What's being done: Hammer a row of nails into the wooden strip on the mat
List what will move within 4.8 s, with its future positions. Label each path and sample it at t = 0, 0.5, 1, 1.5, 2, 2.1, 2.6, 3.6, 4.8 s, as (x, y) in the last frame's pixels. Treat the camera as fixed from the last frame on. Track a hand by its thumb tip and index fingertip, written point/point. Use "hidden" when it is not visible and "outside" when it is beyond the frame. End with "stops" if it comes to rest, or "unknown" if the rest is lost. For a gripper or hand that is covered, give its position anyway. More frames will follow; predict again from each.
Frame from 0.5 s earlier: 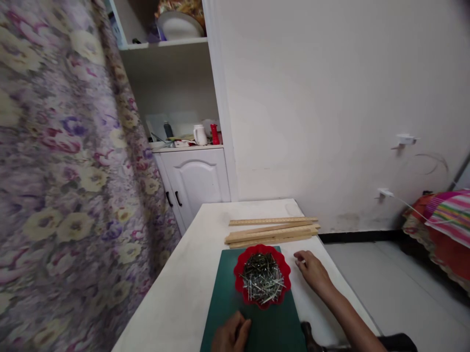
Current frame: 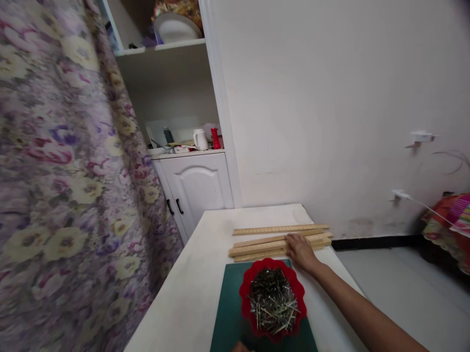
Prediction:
wooden strip with marked dots: hidden (278, 242) outside outside outside outside outside stops
right hand: (292, 250)/(285, 239) (296, 252)/(289, 246) outside outside outside outside outside (347, 310)/(340, 317) outside

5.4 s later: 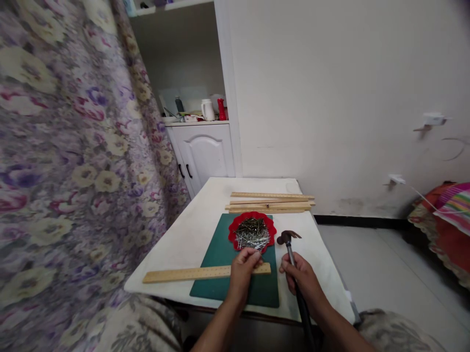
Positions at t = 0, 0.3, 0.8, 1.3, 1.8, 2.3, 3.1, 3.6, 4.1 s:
claw hammer with black handle: (297, 284) (301, 284) (295, 282) (295, 282) (290, 287) (288, 285) (299, 272) stops
small metal nail: (260, 252) (265, 259) stops
left hand: (262, 255)/(262, 258) (264, 258)/(265, 262) (264, 259)/(267, 263) (265, 260)/(268, 264) (265, 261)/(267, 267) (264, 262)/(266, 268) (253, 243)/(255, 243) (251, 240)/(253, 243) (272, 257)/(271, 259)
right hand: (283, 259)/(286, 262) (289, 258)/(288, 264) (284, 258)/(281, 266) (284, 259)/(281, 267) (279, 268)/(278, 279) (277, 269)/(277, 281) (289, 251)/(286, 260) (284, 252)/(283, 261) (279, 258)/(282, 255)

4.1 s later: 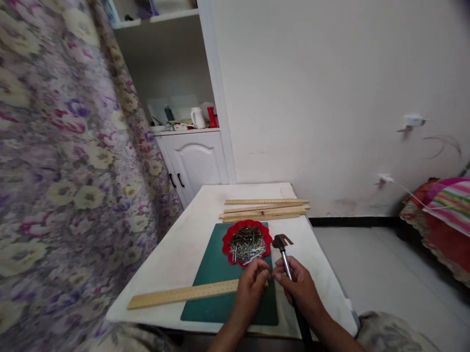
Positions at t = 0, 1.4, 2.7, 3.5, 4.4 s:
claw hammer with black handle: (292, 286) (298, 297) (292, 309) (287, 309) (292, 286)
small metal nail: (269, 274) (261, 282) stops
left hand: (268, 271)/(268, 273) (260, 281)/(263, 286) (261, 283)/(264, 290) (260, 283)/(264, 290) (248, 253)/(251, 256)
right hand: (275, 271)/(279, 268) (282, 271)/(284, 275) (279, 291)/(277, 303) (276, 290)/(278, 307) (281, 264)/(279, 275)

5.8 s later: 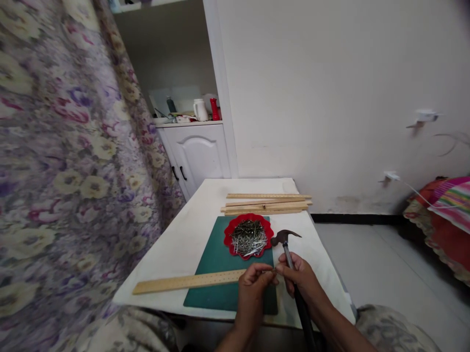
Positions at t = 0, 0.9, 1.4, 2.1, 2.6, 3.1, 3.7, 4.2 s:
claw hammer with black handle: (295, 286) (293, 284) (283, 291) (278, 294) (290, 284) stops
small metal nail: (275, 271) (258, 267) stops
left hand: (272, 272)/(271, 270) (256, 265)/(260, 270) (258, 266)/(259, 274) (255, 268)/(257, 277) (247, 257)/(252, 259) (245, 253)/(247, 256) (250, 245)/(251, 249) (251, 246)/(252, 248)
right hand: (277, 264)/(281, 262) (282, 259)/(280, 267) (272, 270)/(268, 281) (268, 277)/(266, 289) (279, 260)/(277, 270) stops

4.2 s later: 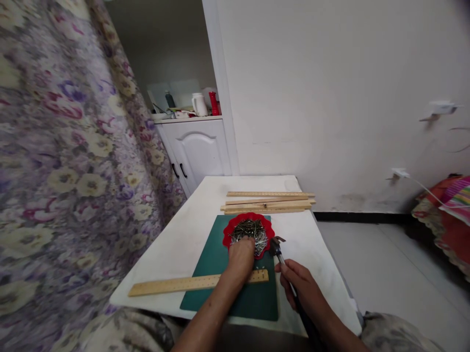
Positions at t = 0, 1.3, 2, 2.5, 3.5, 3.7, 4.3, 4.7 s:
claw hammer with black handle: (292, 287) (293, 290) (297, 292) (294, 293) (284, 306) (282, 306) (294, 298) (302, 288)
small metal nail: hidden (269, 273) (255, 273) (257, 277) (257, 278) (256, 278) (264, 275) (264, 275)
left hand: (250, 247)/(252, 249) (265, 270)/(265, 269) (253, 270)/(253, 273) (256, 273)/(258, 280) (255, 277)/(258, 283) (255, 277)/(259, 283) (254, 280)/(256, 277) (251, 280)/(255, 274)
right hand: (281, 262)/(278, 272) (276, 267)/(279, 265) (281, 266)/(281, 268) (279, 269)/(279, 275) (272, 288)/(270, 299) (272, 289)/(270, 300) (280, 274)/(277, 284) (289, 261)/(285, 269)

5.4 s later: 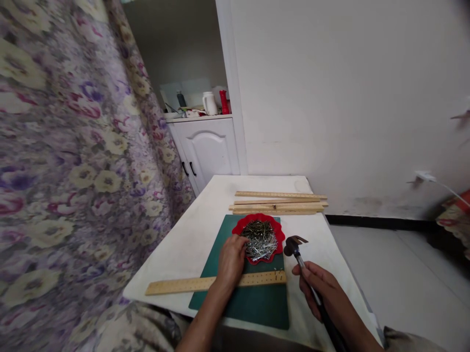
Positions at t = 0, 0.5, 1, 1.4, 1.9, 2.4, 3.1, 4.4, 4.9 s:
claw hammer with black handle: (314, 289) (310, 289) (311, 296) (310, 297) (309, 298) (298, 303) (295, 305) (302, 299) (308, 300)
small metal nail: hidden (250, 242) (258, 261) (267, 265) (270, 268) (270, 270) stops
small metal nail: hidden hidden hidden hidden hidden hidden hidden (238, 248) (266, 275)
left hand: (245, 246)/(251, 243) (249, 245)/(253, 245) (255, 256)/(258, 259) (264, 263)/(267, 268) (269, 268)/(272, 270) (270, 270)/(274, 276) (269, 272)/(272, 280) (240, 249)/(243, 252) (266, 275)/(268, 279)
right hand: (301, 265)/(296, 273) (299, 266)/(294, 274) (294, 270)/(300, 283) (295, 271)/(299, 284) (293, 273)/(294, 282) (285, 280)/(282, 288) (282, 283)/(280, 293) (290, 275)/(288, 285) (293, 274)/(294, 283)

